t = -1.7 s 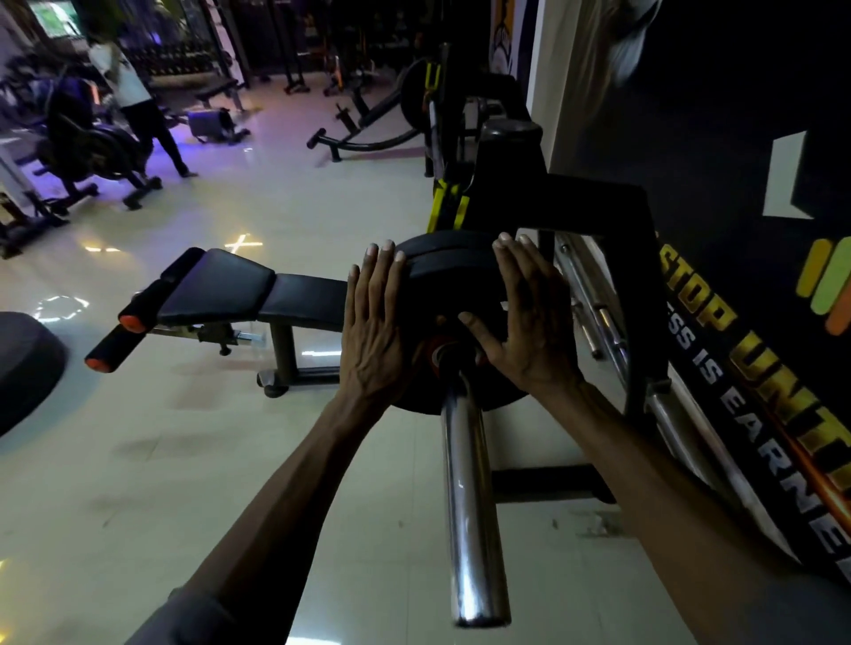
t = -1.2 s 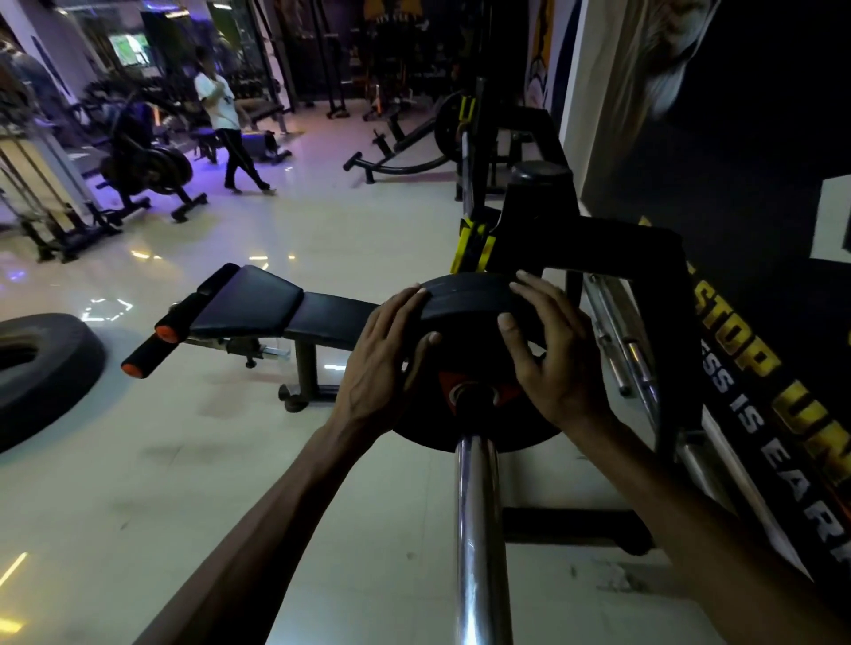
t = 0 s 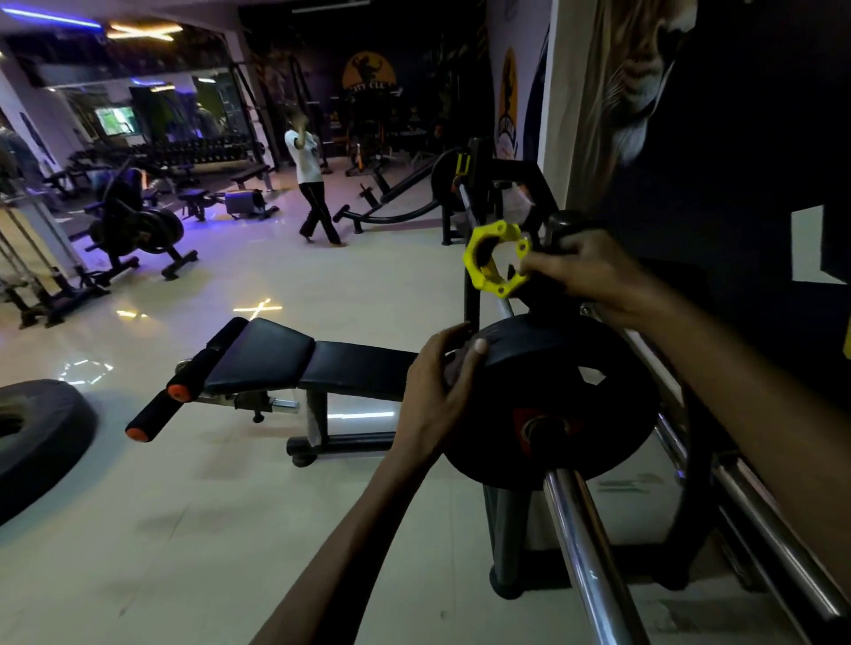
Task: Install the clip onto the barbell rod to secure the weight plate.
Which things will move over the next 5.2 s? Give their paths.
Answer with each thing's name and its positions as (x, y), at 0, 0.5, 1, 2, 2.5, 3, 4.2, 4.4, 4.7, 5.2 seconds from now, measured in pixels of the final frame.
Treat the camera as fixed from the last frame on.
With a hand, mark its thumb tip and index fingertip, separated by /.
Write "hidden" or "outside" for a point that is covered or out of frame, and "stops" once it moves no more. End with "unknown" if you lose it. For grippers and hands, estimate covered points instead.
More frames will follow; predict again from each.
black weight plate with red center: (547, 411) (534, 399) (534, 399) (534, 399) (534, 399) (534, 399) (534, 399) (534, 399) hidden hidden
yellow barbell clip: (497, 259) (584, 475) outside (553, 470) (539, 432) (534, 431) (549, 430) (549, 430) hidden hidden
left hand: (480, 343)/(470, 325) (520, 483)/(533, 446) outside (541, 517)/(528, 480) (522, 460)/(514, 419) (529, 454)/(520, 433) outside outside outside outside
right hand: (516, 264)/(527, 274) (650, 506)/(623, 475) outside (587, 500)/(593, 464) (569, 445)/(572, 419) (576, 448)/(559, 406) outside/(379, 629) outside/(256, 624) (77, 627)/(108, 576) outside

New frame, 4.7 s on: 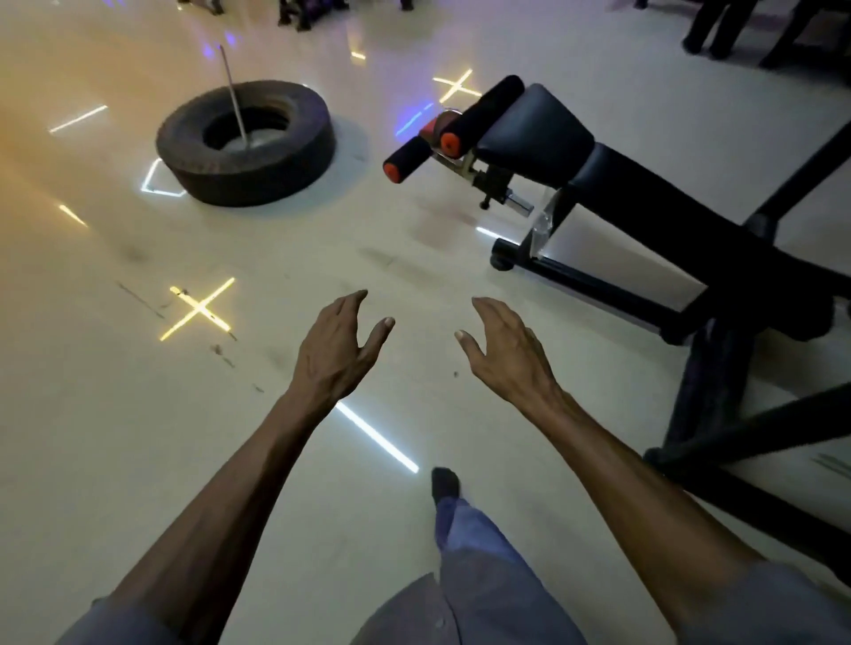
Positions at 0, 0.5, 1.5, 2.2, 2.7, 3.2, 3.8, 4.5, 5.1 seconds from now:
left hand: (387, 318)/(361, 290) (278, 133)/(257, 124) outside outside outside outside outside outside outside
right hand: (464, 332)/(480, 301) (331, 149)/(344, 132) outside outside outside outside outside outside outside

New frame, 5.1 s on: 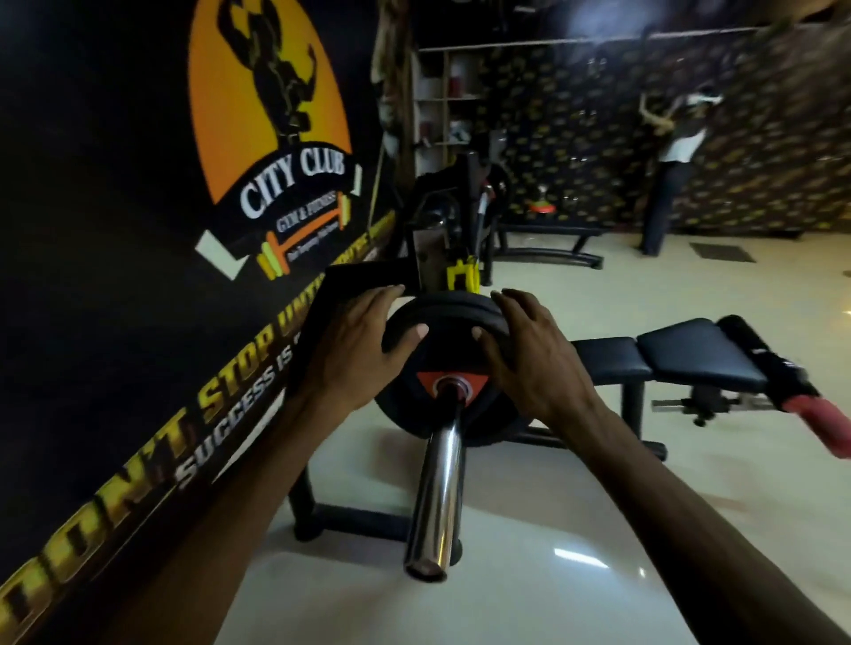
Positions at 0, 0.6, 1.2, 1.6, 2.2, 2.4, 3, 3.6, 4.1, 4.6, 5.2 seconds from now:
yellow barbell clip: (463, 275) (463, 275) (472, 262) (476, 266) (421, 476) (421, 552) (437, 534) (449, 411) (452, 400) stops
left hand: (422, 326)/(399, 290) (445, 305)/(438, 289) (445, 307)/(439, 289) (436, 304)/(434, 290) (393, 491)/(389, 465) (384, 566)/(384, 524) (400, 554)/(403, 505) (420, 424)/(417, 405) (426, 402)/(434, 371) (429, 400)/(432, 383) (431, 399)/(432, 388)
right hand: (480, 332)/(493, 296) (475, 274)/(488, 273) (471, 261)/(476, 270) (473, 285)/(480, 282) (416, 506)/(444, 474) (445, 563)/(476, 494) (455, 550)/(461, 498) (459, 416)/(458, 395) (464, 400)/(472, 369) (452, 400)/(452, 378) (457, 398)/(461, 388)

